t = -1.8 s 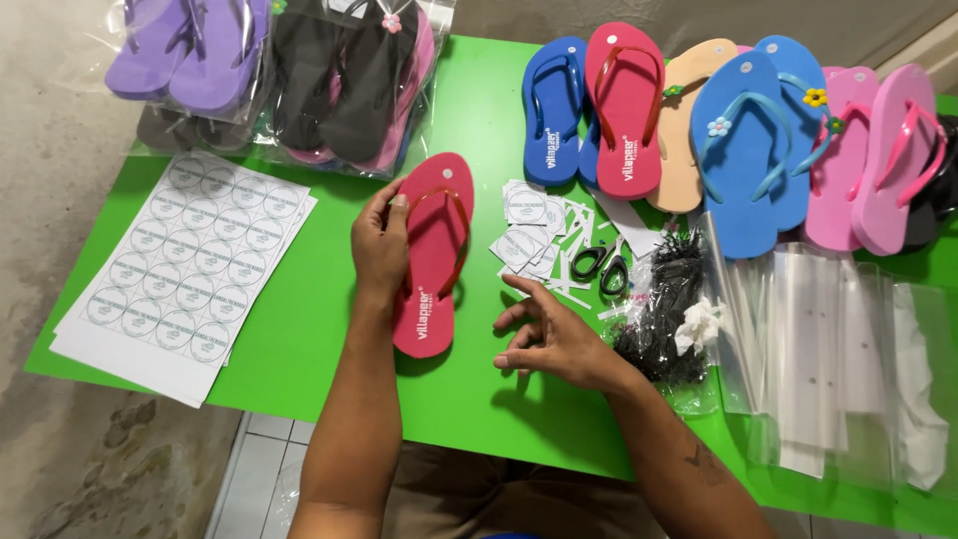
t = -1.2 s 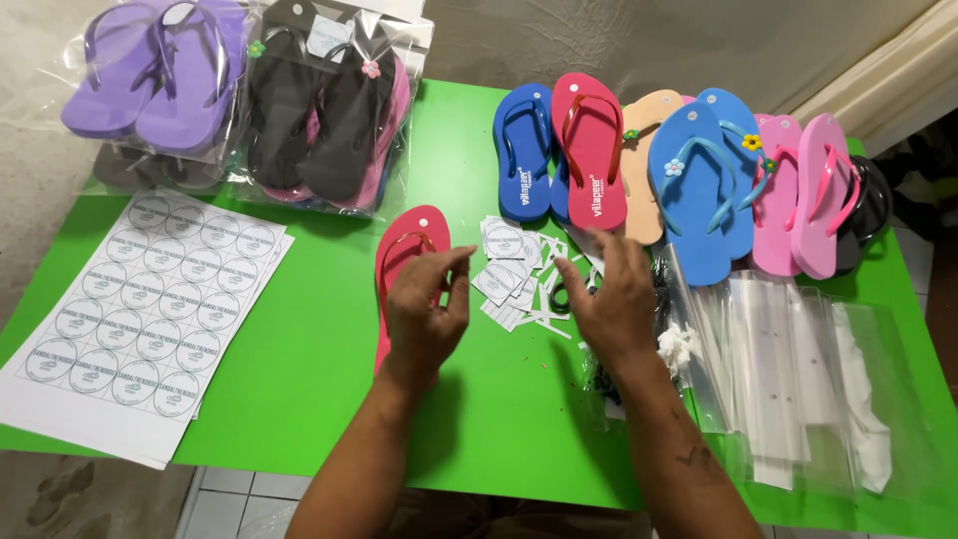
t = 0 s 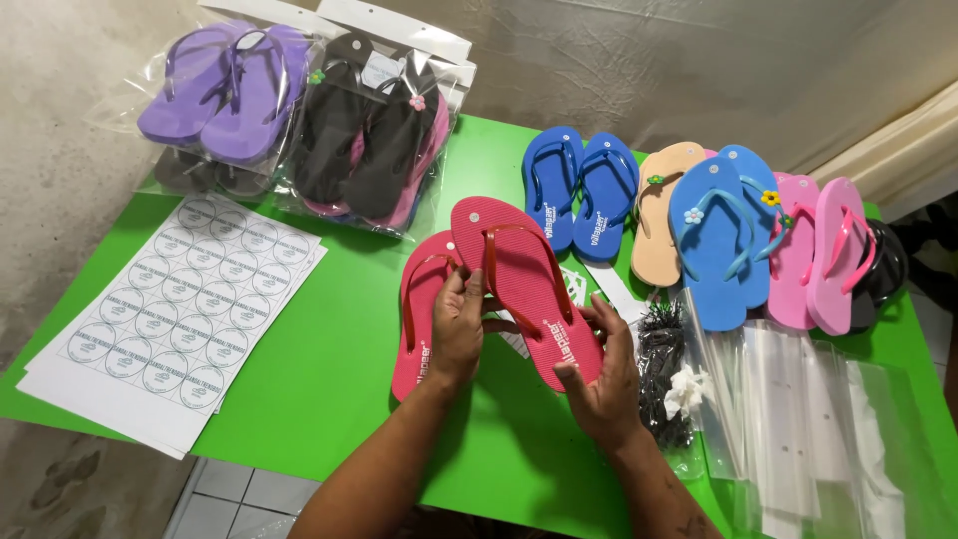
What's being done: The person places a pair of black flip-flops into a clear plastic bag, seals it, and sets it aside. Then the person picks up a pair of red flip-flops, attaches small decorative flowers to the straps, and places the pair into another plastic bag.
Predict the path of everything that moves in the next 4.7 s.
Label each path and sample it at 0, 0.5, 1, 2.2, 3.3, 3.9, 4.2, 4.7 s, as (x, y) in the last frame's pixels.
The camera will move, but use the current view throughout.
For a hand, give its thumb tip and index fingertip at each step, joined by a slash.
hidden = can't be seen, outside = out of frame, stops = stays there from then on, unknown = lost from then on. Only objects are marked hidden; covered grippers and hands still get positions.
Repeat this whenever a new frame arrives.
red flip-flop: (527, 290) (564, 323) (556, 319) (528, 292) (525, 318) (557, 348) (562, 389) (550, 400)
left hand: (480, 274)/(496, 265) (532, 303)/(539, 289) (520, 294)/(530, 281) (487, 271)/(500, 259) (496, 315)/(557, 306) (517, 320)/(607, 366) (570, 354)/(563, 295) (580, 354)/(571, 325)
right hand: (563, 368)/(594, 301) (562, 346)/(599, 298) (562, 369)/(566, 315) (551, 388)/(550, 324) (604, 367)/(597, 323) (646, 317)/(635, 289) (601, 337)/(596, 307) (571, 343)/(577, 311)

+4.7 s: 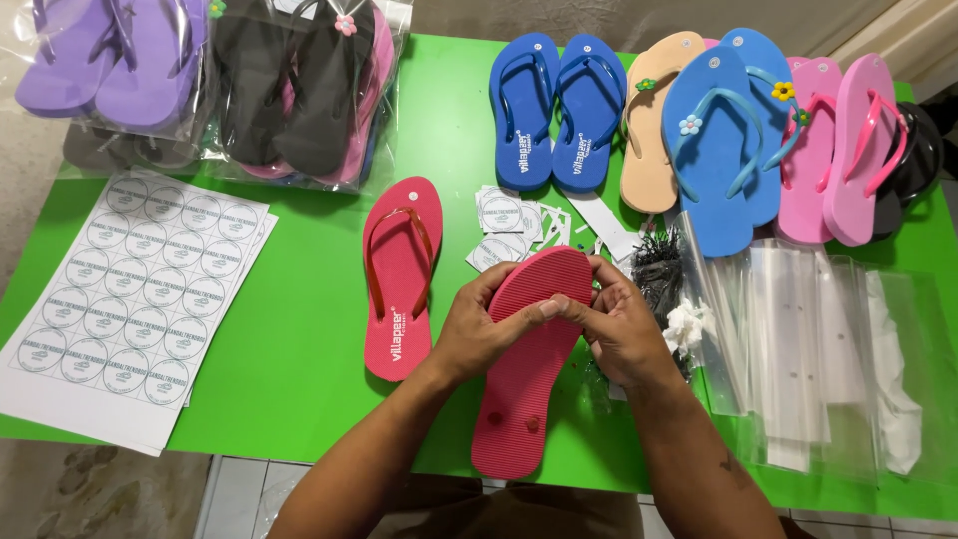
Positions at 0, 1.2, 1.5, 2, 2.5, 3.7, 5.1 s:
red flip-flop: (400, 279) (400, 279) (400, 279) (415, 279) stops
red flip-flop: (528, 361) (508, 300) (531, 257) (535, 250) (495, 266) stops
left hand: (557, 308)/(547, 275) (465, 257)/(449, 277) (441, 238)/(416, 230) (386, 251)/(363, 222) (396, 257)/(385, 233) (435, 293)/(380, 222) (597, 383)/(594, 350)
right hand: (548, 296)/(554, 258) (513, 361)/(525, 269) (538, 307)/(553, 249) (546, 286)/(567, 230) (508, 281)/(535, 233) (491, 391)/(488, 295) (629, 245)/(617, 237)

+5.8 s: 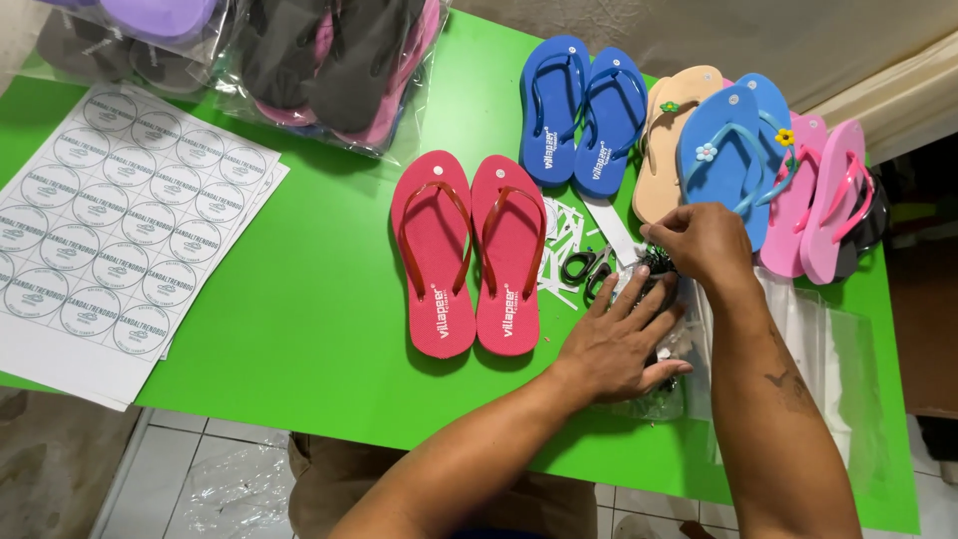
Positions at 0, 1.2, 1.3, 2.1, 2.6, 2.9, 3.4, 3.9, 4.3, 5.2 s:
thin black tag string: hidden (627, 214) (607, 229) (610, 234) (581, 240) (600, 247) (570, 250) (541, 247) (529, 240) (505, 253)
left hand: (690, 369)/(684, 305) (612, 241)/(609, 219) (601, 227)/(589, 207) (573, 213)/(566, 228) (572, 223)/(558, 241) (602, 240)/(584, 254) (564, 239)/(544, 240) (477, 196)/(472, 189) (462, 246)/(459, 231) (475, 251)/(473, 246)
right hand: (647, 232)/(653, 234) (662, 191)/(651, 193) (638, 217)/(627, 216) (673, 228)/(659, 234) (598, 260)/(604, 221) (606, 252)/(599, 244) (579, 257)/(577, 256) (572, 250)/(571, 255) (568, 248)/(572, 253) (530, 252)/(532, 249)

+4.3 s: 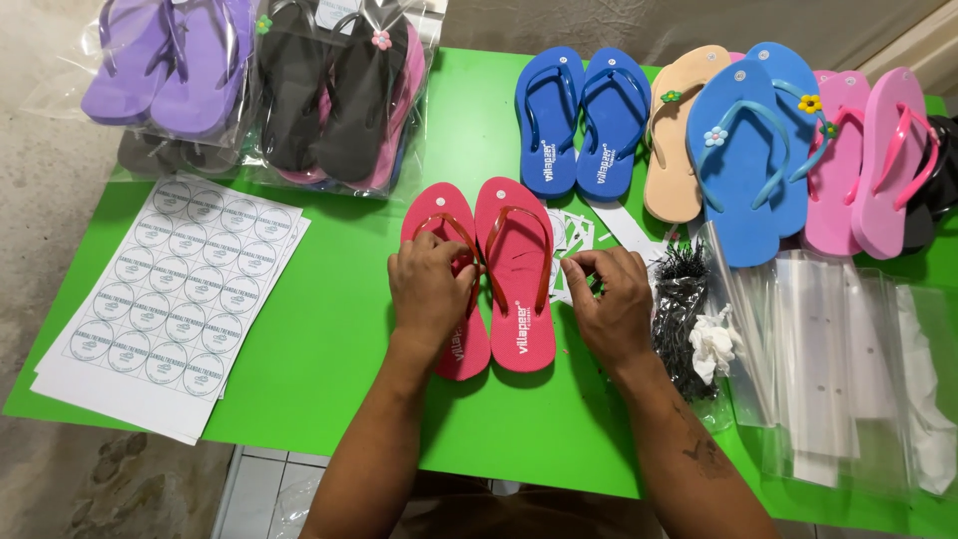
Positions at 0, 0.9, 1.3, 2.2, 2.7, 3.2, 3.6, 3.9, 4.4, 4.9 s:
thin black tag string: (527, 258) (506, 272) (517, 262) stops
left hand: (472, 269)/(466, 256) (479, 274)/(477, 269) (503, 259)/(505, 249) (511, 256)/(513, 250) (515, 259)/(517, 254) (513, 258)/(514, 256) (513, 260)/(514, 260) (513, 261)/(514, 260) (512, 264)/(516, 265) (505, 264)/(509, 267)
right hand: (565, 260)/(573, 264) (527, 269)/(529, 266) (534, 261)/(531, 252) (534, 254)/(537, 253) (531, 258)/(534, 258) (529, 257)/(528, 258) (526, 262)/(525, 262) stops

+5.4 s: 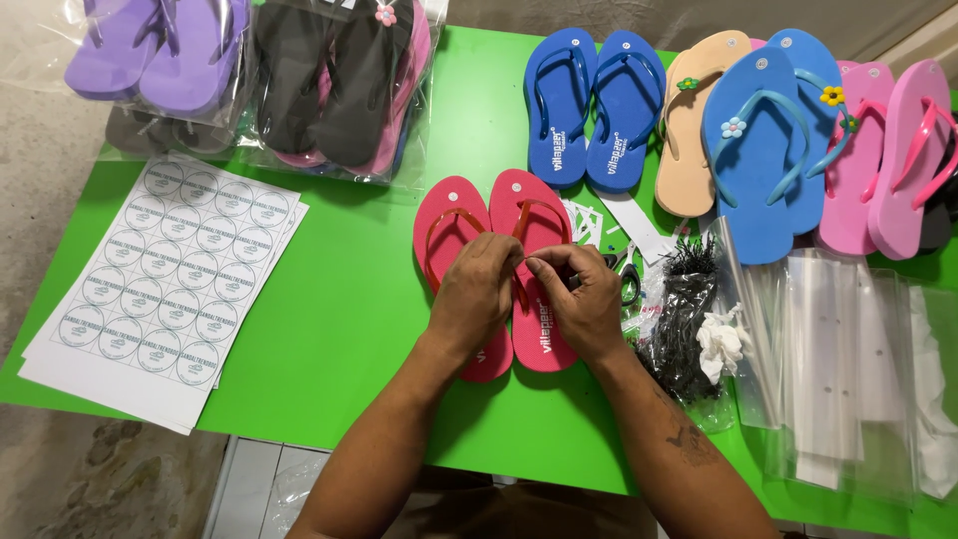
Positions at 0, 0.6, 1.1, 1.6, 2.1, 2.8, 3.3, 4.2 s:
left hand: (514, 258)/(518, 261) (514, 258)/(520, 262) (514, 261)/(521, 263) (515, 259)/(520, 257) (517, 256)/(518, 260) (517, 257)/(518, 264) (506, 242)/(507, 242) (513, 234)/(519, 239)
right hand: (533, 257)/(533, 254) (534, 260)/(531, 259) (534, 261)/(530, 260) (531, 260)/(529, 256) (530, 262)/(528, 260) (530, 263)/(527, 261) (537, 266)/(541, 266) (556, 277)/(560, 274)

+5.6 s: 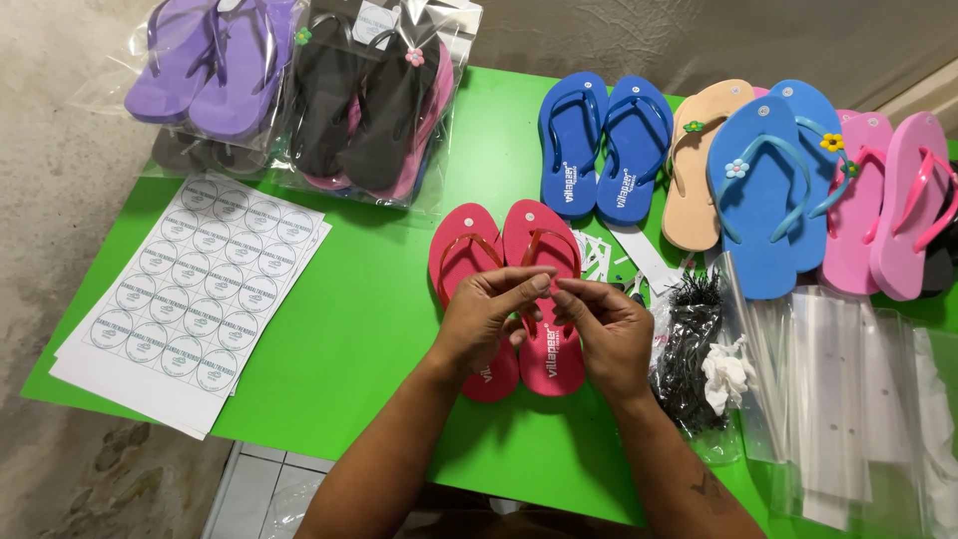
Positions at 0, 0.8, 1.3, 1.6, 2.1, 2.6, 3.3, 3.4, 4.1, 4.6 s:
thin black tag string: (552, 284) (570, 285) (568, 284) (553, 289) (548, 291) (532, 287) (538, 276) stops
left hand: (549, 279)/(551, 272) (495, 290)/(489, 268) (490, 300)/(496, 284) (494, 310)/(499, 296) (498, 305)/(499, 299) (499, 279)/(502, 272) (531, 266)/(528, 264) (529, 267)/(528, 263) (529, 275)/(536, 271) (529, 276)/(537, 275)
right hand: (557, 293)/(559, 282) (595, 290)/(589, 284) (591, 291)/(589, 283) (582, 296)/(580, 287) (577, 294)/(578, 287) (555, 295)/(551, 285) (548, 283)/(565, 274) (547, 284)/(563, 277) (542, 286)/(554, 278) (542, 284)/(550, 275)

